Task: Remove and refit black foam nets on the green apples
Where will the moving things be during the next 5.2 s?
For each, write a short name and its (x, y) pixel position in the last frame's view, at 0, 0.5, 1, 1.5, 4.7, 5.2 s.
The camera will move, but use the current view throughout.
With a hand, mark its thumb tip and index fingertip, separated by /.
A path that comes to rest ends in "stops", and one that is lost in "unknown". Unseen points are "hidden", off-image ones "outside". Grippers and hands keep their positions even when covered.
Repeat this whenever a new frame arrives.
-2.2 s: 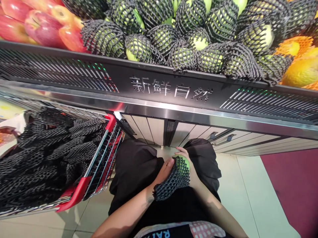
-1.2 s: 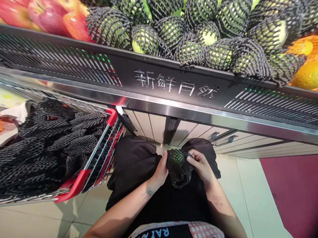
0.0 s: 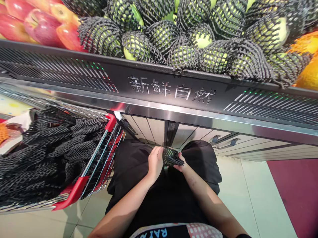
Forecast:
green apple: (169, 157) (172, 152) (164, 149) (161, 150) hidden hidden
black foam net: (172, 157) (171, 154) (165, 150) (162, 150) hidden hidden
left hand: (162, 148)/(166, 151) (163, 149)/(164, 148) (170, 155)/(157, 141) (168, 153)/(158, 145) unknown

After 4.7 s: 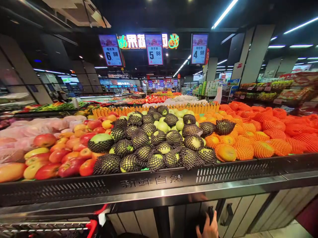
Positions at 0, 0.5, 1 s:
right hand: (200, 224)/(205, 211) (202, 225)/(207, 215) outside/(174, 229)

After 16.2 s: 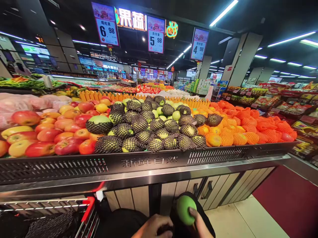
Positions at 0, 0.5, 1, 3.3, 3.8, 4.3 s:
green apple: hidden (176, 210) (173, 213) hidden (166, 215) (161, 217)
black foam net: (166, 230) (171, 226) (168, 221) (156, 221) (166, 219) (161, 219)
left hand: (172, 235)/(173, 230) (175, 228)/(176, 226) (171, 216)/(170, 211) unknown

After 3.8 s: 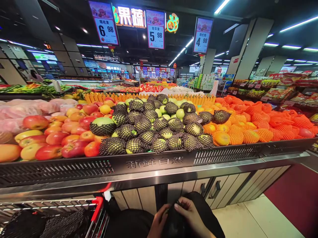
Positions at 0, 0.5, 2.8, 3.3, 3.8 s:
green apple: (173, 218) (168, 220) (179, 213) (172, 211) (170, 221)
black foam net: (173, 222) (168, 222) (178, 215) (172, 215) (170, 219)
left hand: (170, 211)/(172, 207) (166, 202)/(169, 210) (167, 211)/(173, 204) (164, 214)/(170, 204) (159, 213)/(170, 218)
right hand: (174, 205)/(179, 211) (171, 200)/(175, 208) (179, 230)/(184, 204) (181, 221)/(183, 212) (182, 205)/(181, 210)

